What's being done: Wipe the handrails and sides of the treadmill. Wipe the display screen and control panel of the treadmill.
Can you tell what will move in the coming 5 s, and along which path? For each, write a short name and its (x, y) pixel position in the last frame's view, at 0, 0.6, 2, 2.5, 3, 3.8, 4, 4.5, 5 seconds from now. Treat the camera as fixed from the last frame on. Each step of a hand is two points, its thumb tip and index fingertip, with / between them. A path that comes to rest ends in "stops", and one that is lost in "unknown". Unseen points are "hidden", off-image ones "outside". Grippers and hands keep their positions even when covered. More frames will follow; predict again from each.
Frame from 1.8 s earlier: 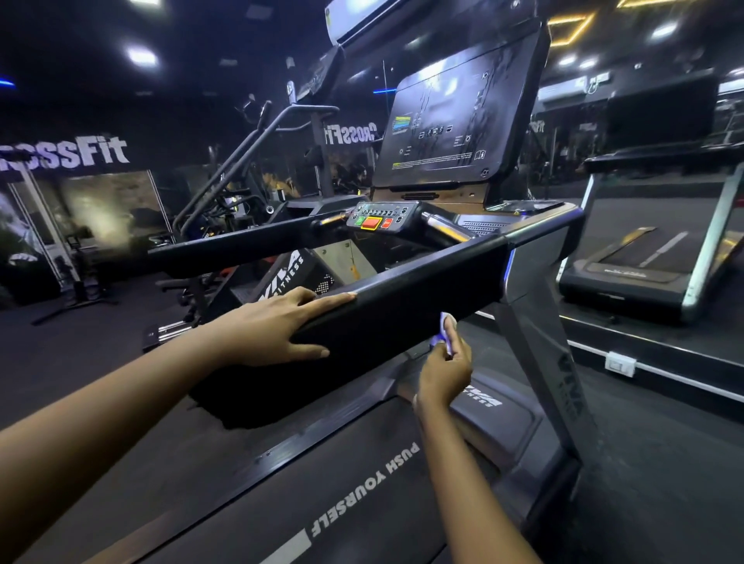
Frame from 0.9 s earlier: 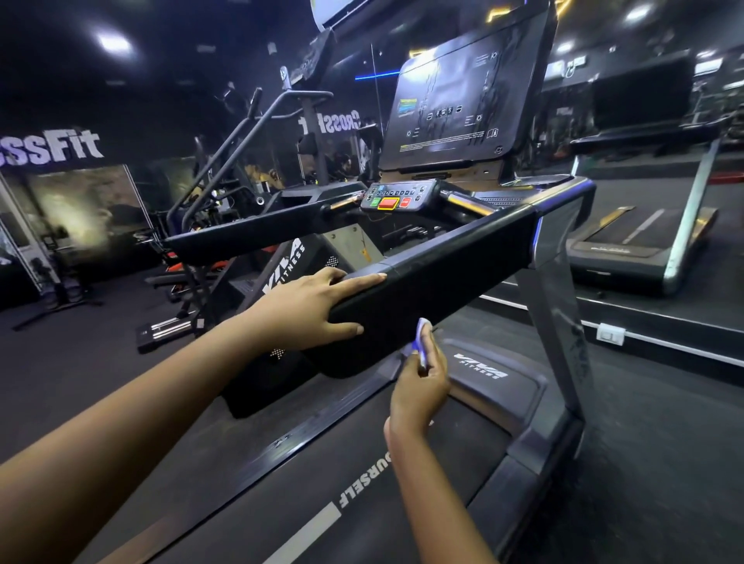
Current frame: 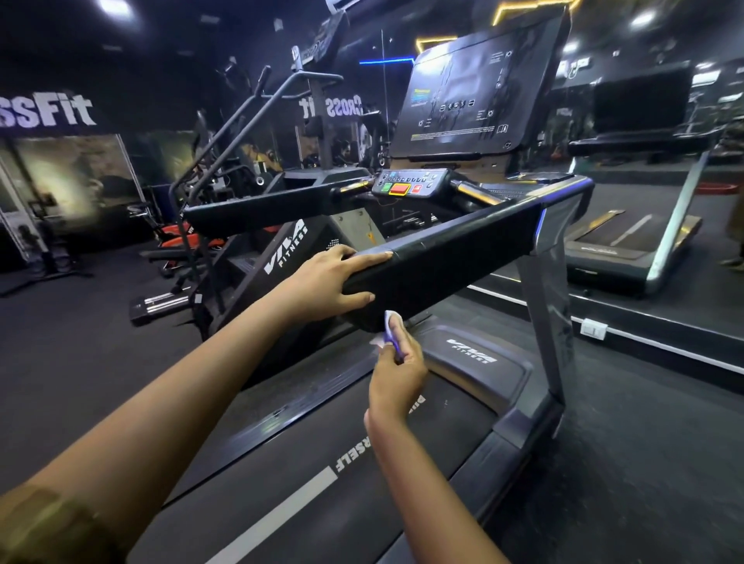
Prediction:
small white wipe: (391, 331) (320, 463) (161, 397) (235, 255) (325, 187) (398, 125) (406, 122) (405, 148) (399, 144)
left hand: (373, 292)/(389, 244) (256, 475)/(252, 432) (113, 426)/(119, 421) (195, 277)/(205, 275) (293, 202)/(306, 199) (382, 146)/(382, 129) (394, 147)/(392, 124) stops
right hand: (386, 349)/(391, 315) (328, 470)/(303, 468) (167, 391)/(160, 394) (237, 251)/(233, 255) (328, 182)/(328, 182) (402, 126)/(399, 124) (412, 126)/(405, 123) (405, 148)/(406, 153) (399, 147)/(399, 150)

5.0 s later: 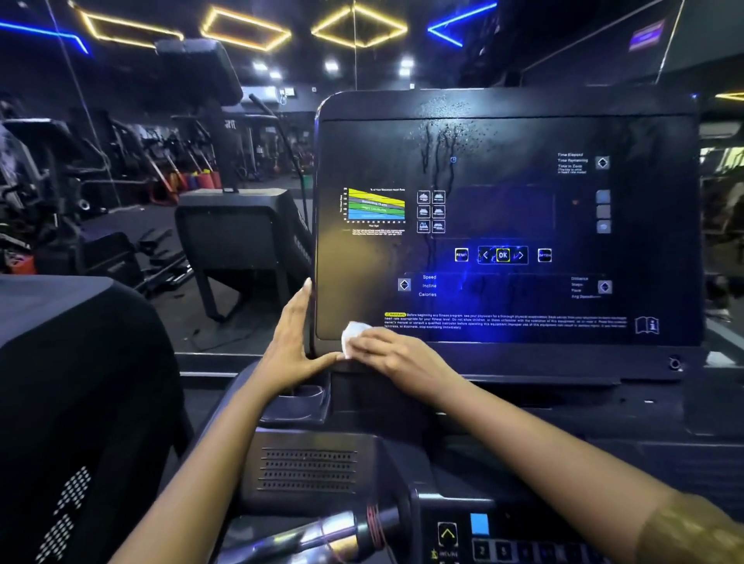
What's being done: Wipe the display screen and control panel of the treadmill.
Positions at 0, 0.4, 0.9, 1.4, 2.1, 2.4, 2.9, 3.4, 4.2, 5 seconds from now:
small white wipe: (353, 337) (352, 266) (354, 152) (345, 217) (335, 164) (345, 95) (446, 107) (383, 179) (385, 112) (343, 182)
left hand: (346, 355)/(310, 281) (338, 272)/(309, 245) (334, 275)/(308, 244) (332, 212)/(311, 188) (327, 210)/(315, 178) stops
right hand: (369, 356)/(352, 350) (366, 296)/(347, 281) (366, 177)/(354, 164) (364, 229)/(341, 217) (353, 183)/(333, 171) (367, 116)/(349, 111) (459, 132)/(439, 121) (403, 193)/(386, 180) (394, 122)/(383, 122) (360, 203)/(344, 192)

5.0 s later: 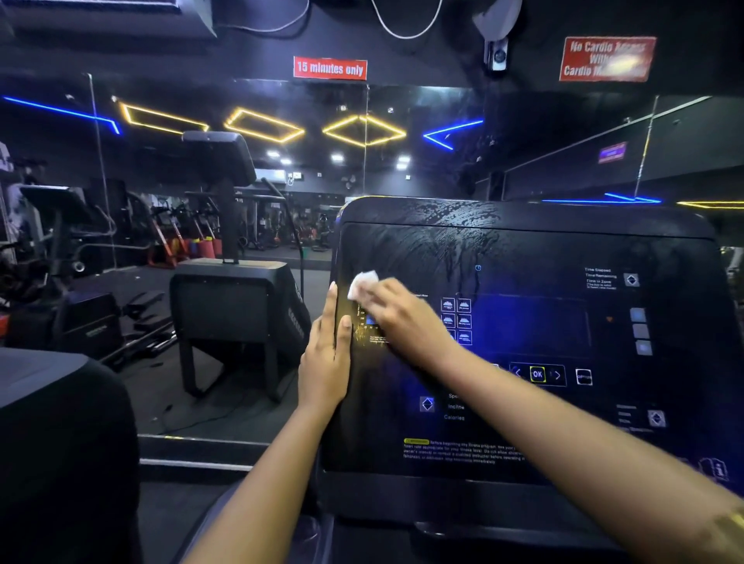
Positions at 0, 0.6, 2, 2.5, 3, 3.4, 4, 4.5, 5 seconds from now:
small white wipe: (362, 285) (350, 284) (436, 333) (412, 280) (402, 360) (406, 435) (344, 394) (400, 399) (348, 486)
left hand: (350, 317)/(335, 284) (338, 337)/(327, 305) (347, 344)/(329, 306) (348, 343)/(330, 307) (348, 359)/(328, 318) (346, 408)/(324, 359) (336, 405)/(319, 359) (339, 410)/(321, 361) (340, 403)/(325, 360)
right hand: (379, 309)/(361, 294) (362, 310)/(348, 297) (452, 355)/(430, 337) (421, 294)/(406, 288) (423, 379)/(397, 369) (430, 460)/(400, 443) (359, 418)/(349, 410) (426, 422)/(400, 404) (360, 513)/(343, 500)

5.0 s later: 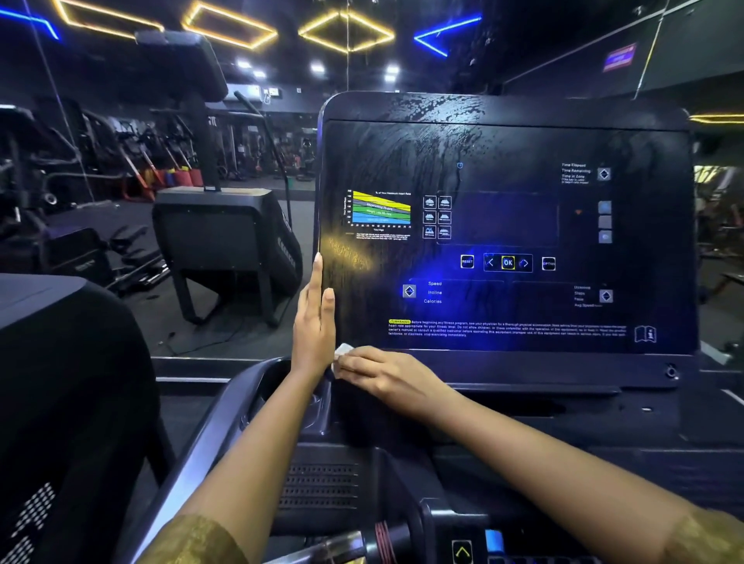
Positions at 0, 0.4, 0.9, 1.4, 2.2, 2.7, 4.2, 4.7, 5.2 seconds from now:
small white wipe: (342, 356) (429, 366) (385, 357) (410, 378) (462, 378) (516, 339) (470, 242) (436, 323) (427, 249)
left hand: (331, 287)/(316, 255) (330, 290)/(315, 256) (332, 290)/(314, 256) (406, 340)/(399, 298) (408, 343)/(400, 302) (405, 321)/(395, 281) (390, 304)/(373, 266) (390, 302)/(373, 267) (385, 252)/(374, 216)
right hand: (352, 373)/(338, 368) (447, 380)/(423, 372) (404, 372)/(381, 366) (426, 393)/(403, 381) (488, 397)/(460, 383) (548, 366)/(519, 340) (486, 254)/(467, 244) (461, 339)/(431, 326) (453, 268)/(422, 257)

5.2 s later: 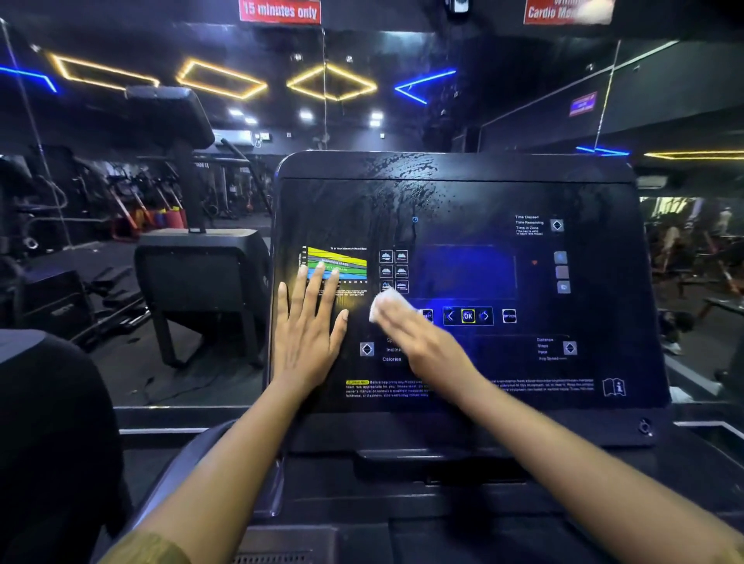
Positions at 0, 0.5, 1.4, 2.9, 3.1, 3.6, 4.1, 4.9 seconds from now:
small white wipe: (384, 305) (394, 240) (413, 160) (428, 178) (407, 240) (447, 198) (456, 184) (482, 204)
left hand: (341, 309)/(330, 272) (345, 313)/(332, 273) (352, 261)/(337, 225) (352, 260)/(336, 228) (351, 260)/(336, 228) (351, 261)/(336, 230) (352, 261)/(337, 230) (395, 292)/(387, 252)
right hand: (409, 325)/(380, 312) (412, 263)/(394, 247) (430, 184)/(412, 168) (438, 203)/(422, 187) (424, 261)/(404, 242) (461, 222)/(444, 208) (473, 201)/(458, 187) (496, 222)/(479, 208)

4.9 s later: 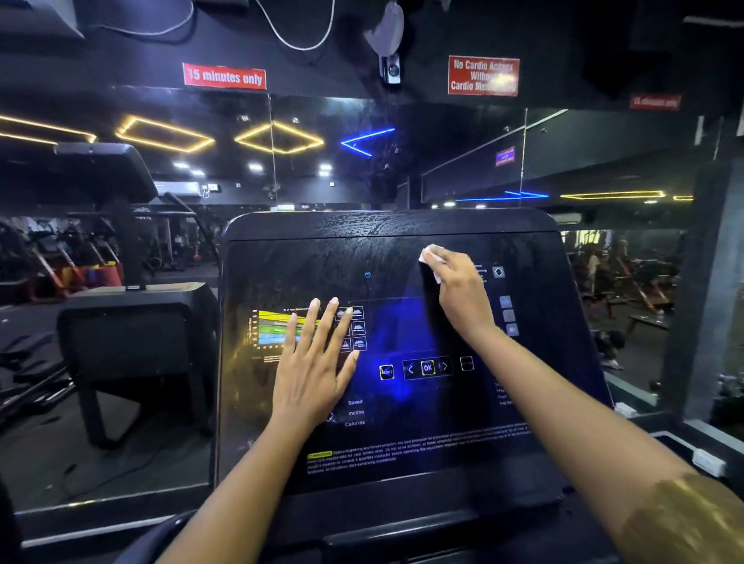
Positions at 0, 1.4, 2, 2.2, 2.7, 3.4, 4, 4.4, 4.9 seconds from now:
small white wipe: (429, 256) (464, 273) (451, 270) (425, 336) (437, 363) (448, 404) (471, 344) (451, 411) (387, 460)
left hand: (353, 349)/(342, 309) (353, 350)/(341, 309) (353, 350)/(340, 309) (352, 351)/(340, 309) (342, 396)/(334, 350) (341, 417)/(334, 368) stops
right hand: (444, 273)/(427, 260) (481, 291)/(463, 276) (471, 289)/(450, 272) (448, 351)/(425, 331) (448, 393)/(429, 370) (476, 428)/(449, 405) (499, 366)/(470, 348) (480, 430)/(454, 415) (414, 484)/(380, 468)

